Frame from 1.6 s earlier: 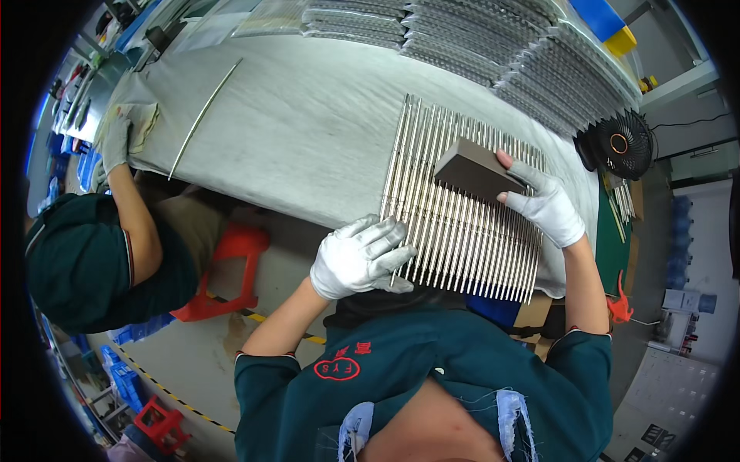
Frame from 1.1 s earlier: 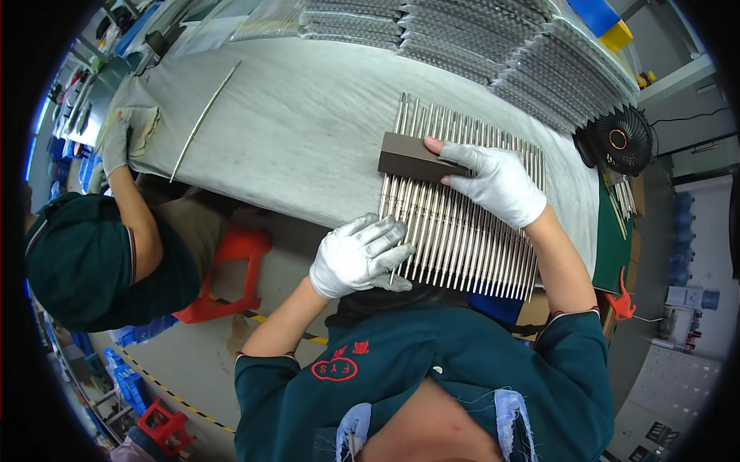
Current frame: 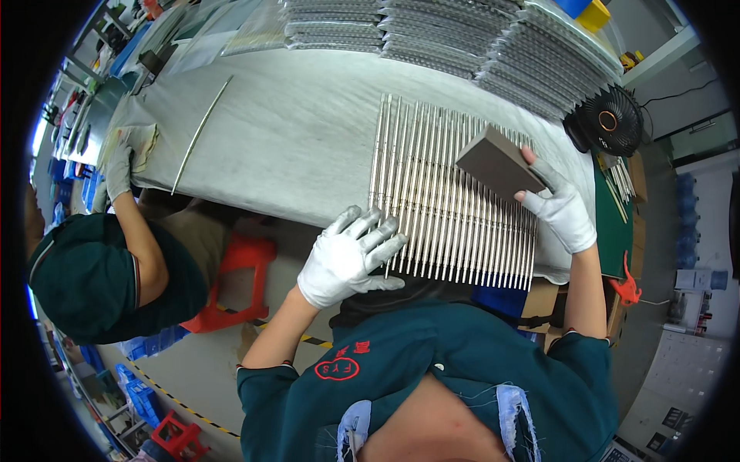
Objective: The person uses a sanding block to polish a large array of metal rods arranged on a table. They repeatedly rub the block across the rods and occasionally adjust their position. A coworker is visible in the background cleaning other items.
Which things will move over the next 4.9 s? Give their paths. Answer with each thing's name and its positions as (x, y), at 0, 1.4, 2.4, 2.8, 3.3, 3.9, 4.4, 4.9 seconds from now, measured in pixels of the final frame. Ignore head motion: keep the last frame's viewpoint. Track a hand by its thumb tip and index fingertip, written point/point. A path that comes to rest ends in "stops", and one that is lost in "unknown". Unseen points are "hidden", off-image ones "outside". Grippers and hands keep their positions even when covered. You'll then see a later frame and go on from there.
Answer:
brown sanding block: (498, 164) (563, 178) (521, 176) (505, 168) (375, 66) (393, 65) (502, 219) (456, 207)
left hand: (396, 288)/(402, 234) (384, 184)/(381, 154) (381, 185)/(382, 157) (388, 187)/(385, 157) (393, 188)/(391, 154) (382, 179)/(389, 153) (363, 173)/(381, 144) (365, 175)/(386, 149)
right hand: (519, 195)/(522, 148) (569, 209)/(585, 173) (534, 195)/(527, 160) (519, 187)/(509, 150) (391, 75)/(386, 48) (414, 84)/(420, 45) (517, 241)/(511, 203) (478, 229)/(465, 194)

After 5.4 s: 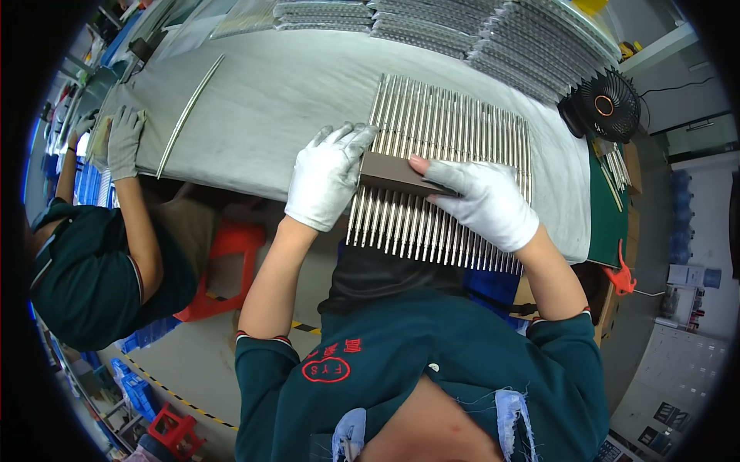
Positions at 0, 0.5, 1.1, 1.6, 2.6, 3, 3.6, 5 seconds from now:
brown sanding block: (405, 176) (514, 148) (555, 74) (549, 83) (546, 83) (517, 90) (454, 52) (470, 67)
left hand: (351, 154)/(370, 129) (350, 154)/(370, 129) (352, 140)/(361, 115) (444, 115)/(444, 78) (404, 112)/(406, 69) (456, 140)/(454, 96) (461, 153)/(460, 111) (457, 188)/(464, 134)
right hand: (444, 201)/(423, 163) (532, 172)/(535, 132) (545, 101)/(566, 82) (541, 107)/(567, 90) (538, 108)/(562, 92) (516, 113)/(540, 86) (466, 87)/(462, 53) (484, 198)/(469, 162)

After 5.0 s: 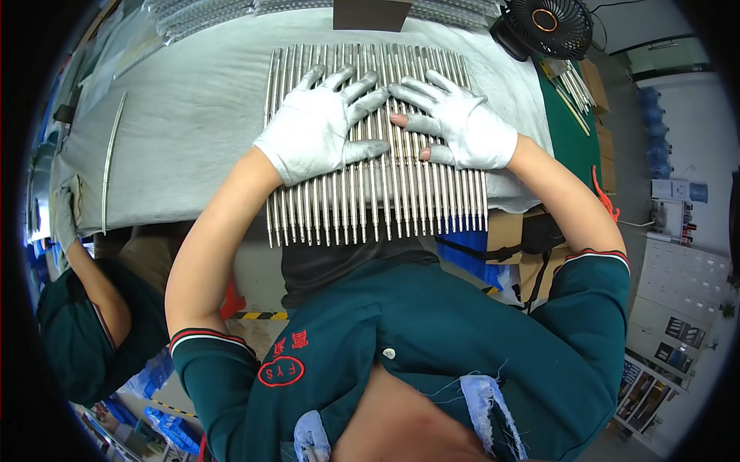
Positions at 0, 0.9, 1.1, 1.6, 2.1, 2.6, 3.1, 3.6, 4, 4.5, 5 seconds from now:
array of metal rods: (376, 142) (367, 137) (375, 133) (361, 136) (365, 135) (340, 139) (368, 134) (335, 141) (352, 137) stops
left hand: (380, 148)/(378, 85) (364, 144)/(366, 87) (378, 146)/(379, 89) (335, 146)/(342, 89) (355, 147)/(362, 90) unknown
right hand: (417, 152)/(390, 116) (439, 153)/(412, 116) (441, 154)/(414, 117) (437, 155)/(414, 116) (436, 155)/(409, 116) (362, 157)/(335, 117) (438, 155)/(411, 116) (352, 159)/(327, 119) (412, 154)/(383, 119) (371, 159)/(343, 121) (403, 191)/(372, 146)

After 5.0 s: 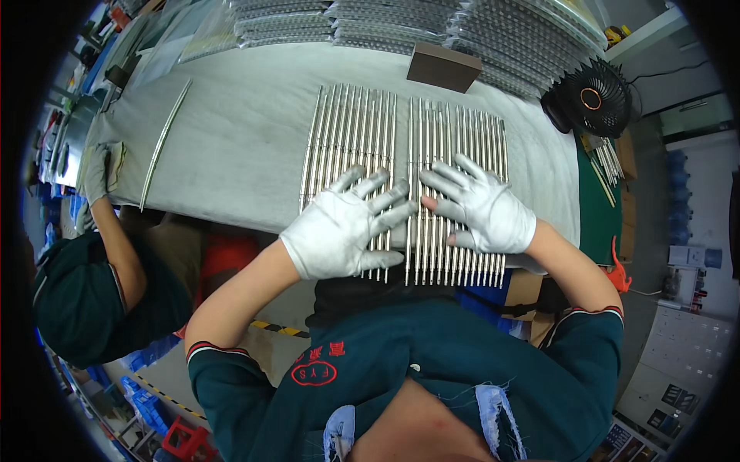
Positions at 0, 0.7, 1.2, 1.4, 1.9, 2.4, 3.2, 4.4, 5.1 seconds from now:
brown sanding block: (443, 68) (443, 68) (443, 68) (443, 68) (443, 68) (443, 68) (443, 68) (444, 67) (499, 75)
array of metal rods: (404, 182) (384, 181) (397, 182) (412, 186) (410, 188) (408, 182) (408, 182) (418, 184) (419, 185)
left hand: (396, 258)/(410, 200) (345, 249)/(353, 193) (383, 217)/(383, 159) (416, 230)/(420, 170) (398, 222)/(412, 167) (390, 218)/(407, 163) (405, 224)/(415, 170) (269, 125)/(316, 103) (394, 97)/(392, 83)
right hand: (446, 243)/(426, 198) (398, 258)/(371, 206) (429, 242)/(405, 199) (454, 242)/(432, 200) (584, 316)/(576, 320) (548, 298)/(543, 302) (536, 288)/(535, 298) (461, 83)/(468, 49) (512, 87)/(526, 69)

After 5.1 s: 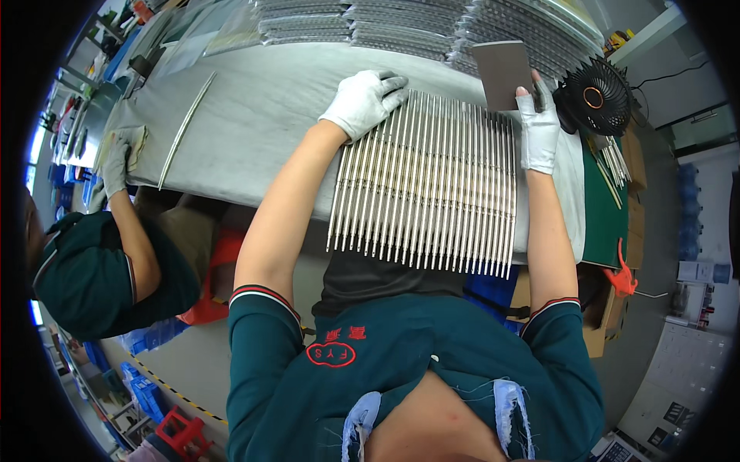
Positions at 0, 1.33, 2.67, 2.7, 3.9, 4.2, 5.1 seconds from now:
brown sanding block: (504, 76) (487, 87) (390, 187) (404, 189) (493, 203) (429, 170) (538, 134)
left hand: (406, 95)/(404, 83) (345, 96)/(347, 80) (333, 190)/(340, 158) (332, 190)/(340, 158) (329, 186)/(337, 159) (327, 183)/(337, 157) (442, 276)/(453, 214)
right hand: (516, 87)/(530, 71) (501, 99)/(517, 76) (429, 210)/(398, 176) (443, 212)/(414, 178) (523, 223)/(507, 188) (464, 195)/(453, 147) (530, 161)/(563, 134)

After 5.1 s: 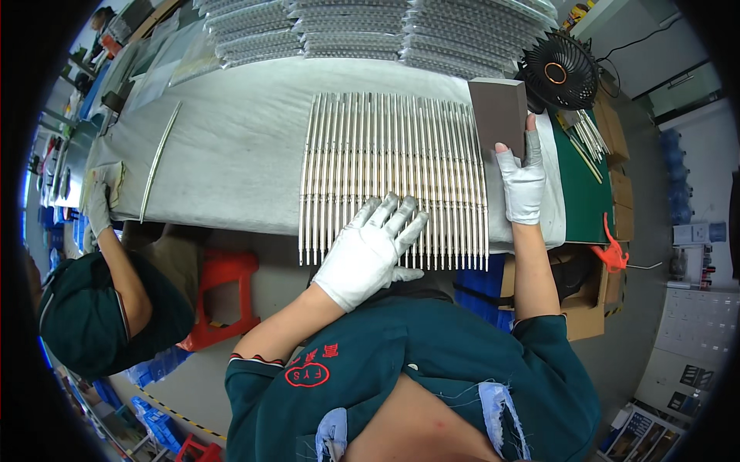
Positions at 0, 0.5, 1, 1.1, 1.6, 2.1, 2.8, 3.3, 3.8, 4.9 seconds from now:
brown sanding block: (499, 118) (497, 116) (510, 117) (505, 115) (499, 118) (502, 117) (465, 64) (461, 76) stops
left hand: (419, 275)/(421, 212) (450, 275)/(461, 217) (247, 391)/(261, 383) outside outside (166, 442)/(177, 433) (174, 282)/(143, 258) (259, 252)/(232, 215) (290, 260)/(263, 225) (281, 291)/(255, 266)
right hand: (496, 146)/(528, 114) (493, 144)/(527, 111) (501, 142)/(541, 113) (499, 142)/(538, 112) (497, 141)/(534, 111) (498, 142)/(537, 112) (478, 84)/(484, 55) (489, 141)/(503, 100) (428, 276)/(428, 213) (417, 265)/(418, 207)

